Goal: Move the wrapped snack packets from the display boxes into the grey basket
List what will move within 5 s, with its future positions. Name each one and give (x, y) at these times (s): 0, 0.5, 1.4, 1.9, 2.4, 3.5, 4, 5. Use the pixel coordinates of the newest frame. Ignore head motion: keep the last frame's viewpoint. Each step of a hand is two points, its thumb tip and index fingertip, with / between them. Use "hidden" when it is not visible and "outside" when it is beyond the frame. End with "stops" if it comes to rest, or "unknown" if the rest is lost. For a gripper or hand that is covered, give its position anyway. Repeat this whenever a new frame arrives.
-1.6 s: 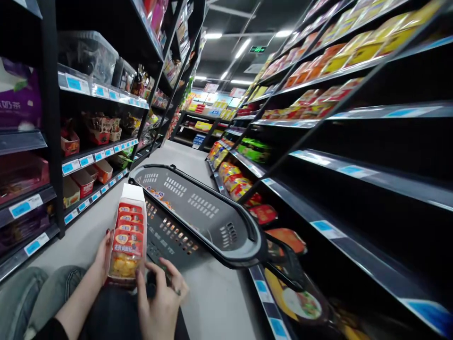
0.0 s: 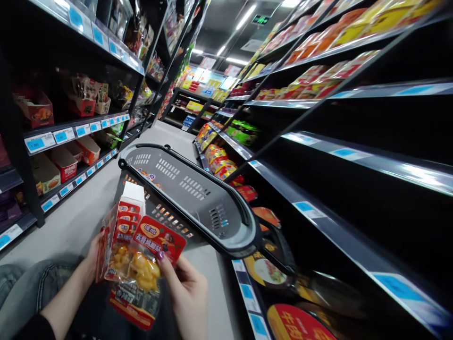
red and clear snack packet: (145, 272) (139, 283) (172, 309) (172, 312) (170, 317) hidden hidden hidden
right hand: (158, 253)/(151, 251) (154, 264)/(146, 260) (161, 274)/(154, 279) (157, 282)/(148, 276) (153, 279)/(139, 282) unknown

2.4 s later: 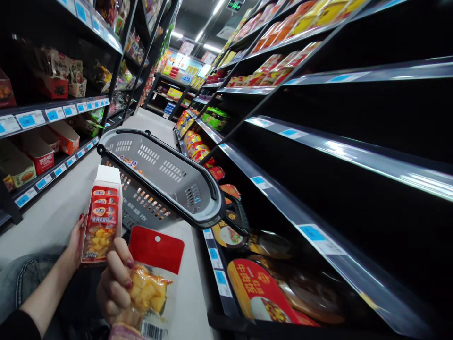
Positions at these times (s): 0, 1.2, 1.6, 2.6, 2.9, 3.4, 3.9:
red and clear snack packet: (100, 236) (101, 236) (103, 235) (105, 245) (113, 245) (124, 253) (120, 268)

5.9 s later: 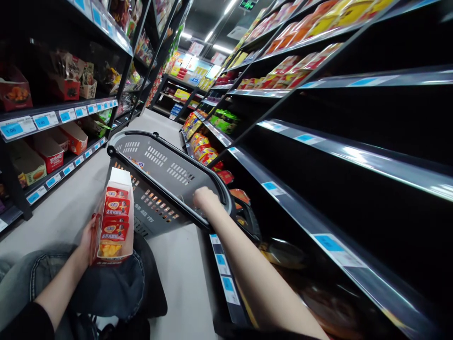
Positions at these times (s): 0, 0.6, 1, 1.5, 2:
red and clear snack packet: (112, 242) (113, 245) (127, 237) (129, 256) (187, 277)

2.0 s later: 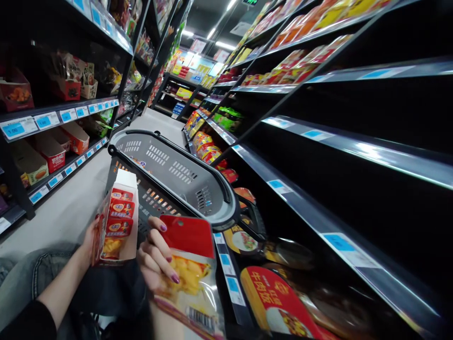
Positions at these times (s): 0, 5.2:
red and white snack display box: (118, 220) (121, 238)
red and clear snack packet: (188, 275) (210, 250)
red and clear snack packet: (114, 243) (117, 256)
left hand: (103, 218)/(114, 217) (113, 225)/(123, 237)
right hand: (167, 230)/(164, 232) (220, 203)/(195, 199)

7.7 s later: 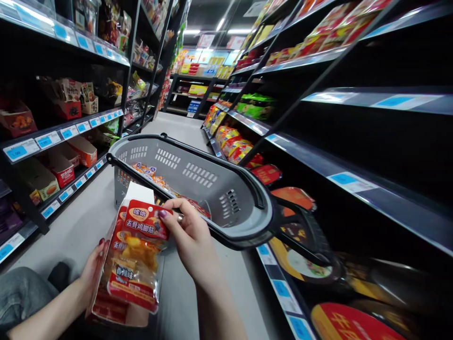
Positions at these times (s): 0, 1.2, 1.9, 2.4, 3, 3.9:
red and white snack display box: (120, 264) (118, 259) (117, 260) (117, 258) (119, 257) (123, 256)
red and clear snack packet: (139, 254) (229, 289) (250, 317) (243, 304) (152, 269) (183, 220)
left hand: (111, 240)/(127, 246) (107, 244)/(118, 253) (106, 245)/(120, 260) (107, 248)/(119, 254) unknown
right hand: (160, 208)/(164, 213) (203, 205)/(198, 224) (223, 216)/(209, 241) (207, 210)/(203, 227) (168, 205)/(167, 218) (219, 202)/(226, 204)

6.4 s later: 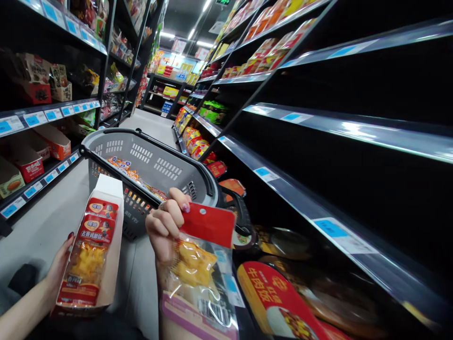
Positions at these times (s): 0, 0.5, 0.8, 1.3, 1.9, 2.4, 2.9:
red and clear snack packet: (198, 271) (197, 271) (196, 267) (198, 271) (190, 218) (235, 217) hidden
left hand: (82, 237)/(97, 237) (81, 238)/(96, 240) (80, 238)/(98, 241) (80, 238)/(95, 241) (78, 242)/(90, 249) (76, 237)/(87, 246) (80, 235)/(96, 242)
right hand: (183, 191)/(180, 211) (181, 190)/(174, 211) (180, 188)/(177, 208) (182, 191)/(178, 211) (238, 204)/(240, 204) (286, 247)/(288, 242) (192, 204)/(184, 201)

